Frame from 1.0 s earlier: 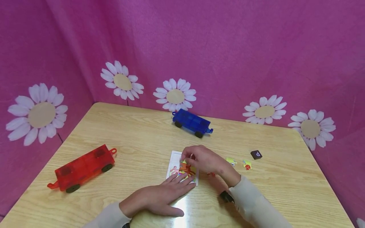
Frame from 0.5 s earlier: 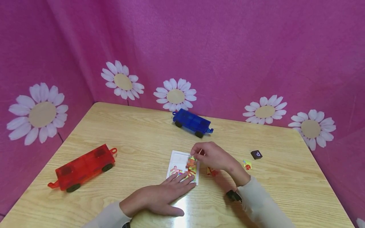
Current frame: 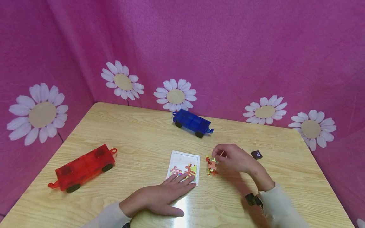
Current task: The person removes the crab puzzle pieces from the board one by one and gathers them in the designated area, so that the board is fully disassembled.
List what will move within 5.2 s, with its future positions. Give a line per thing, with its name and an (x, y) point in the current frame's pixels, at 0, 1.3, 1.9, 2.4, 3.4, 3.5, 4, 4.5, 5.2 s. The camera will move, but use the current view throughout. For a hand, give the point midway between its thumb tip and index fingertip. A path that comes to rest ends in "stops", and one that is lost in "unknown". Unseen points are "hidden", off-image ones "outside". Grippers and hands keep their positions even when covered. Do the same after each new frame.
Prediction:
orange crab-body puzzle piece: (212, 164) (233, 176) stops
right hand: (215, 156) (232, 165) (228, 163) (207, 161) (197, 163) (196, 163) stops

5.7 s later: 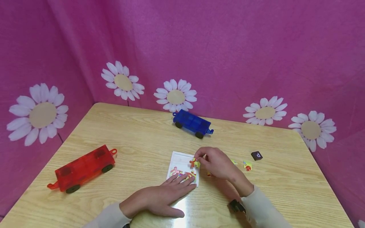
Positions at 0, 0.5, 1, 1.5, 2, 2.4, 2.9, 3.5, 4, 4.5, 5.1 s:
orange and yellow puzzle piece: (195, 163) (221, 166) (244, 173) (249, 181) stops
right hand: (198, 158) (223, 161) (243, 166) (248, 173) (248, 173) (247, 172) (229, 167) (205, 166) (182, 169) stops

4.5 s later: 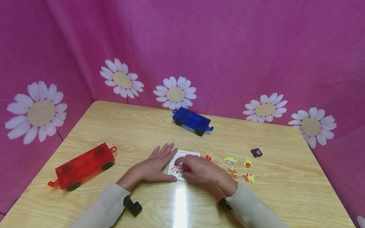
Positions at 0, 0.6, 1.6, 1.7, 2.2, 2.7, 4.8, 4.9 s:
crab-leg corner puzzle piece: (176, 171) (176, 171) (179, 171) (183, 171) (209, 180) (213, 187) stops
right hand: (181, 167) (181, 168) (182, 162) (187, 162) (210, 170) (214, 176) (187, 170) (187, 170)

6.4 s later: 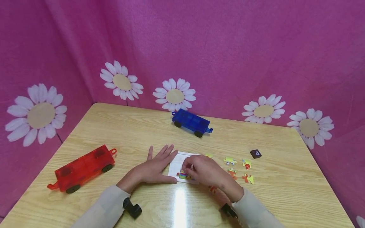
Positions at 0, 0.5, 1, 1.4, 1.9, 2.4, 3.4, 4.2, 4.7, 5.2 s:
rainbow-striped puzzle piece: (183, 175) (195, 174) (230, 185) (235, 193) (234, 191) stops
right hand: (186, 168) (199, 167) (229, 177) (234, 185) (233, 183) (226, 172) (194, 172) (194, 173) (194, 173) (194, 169)

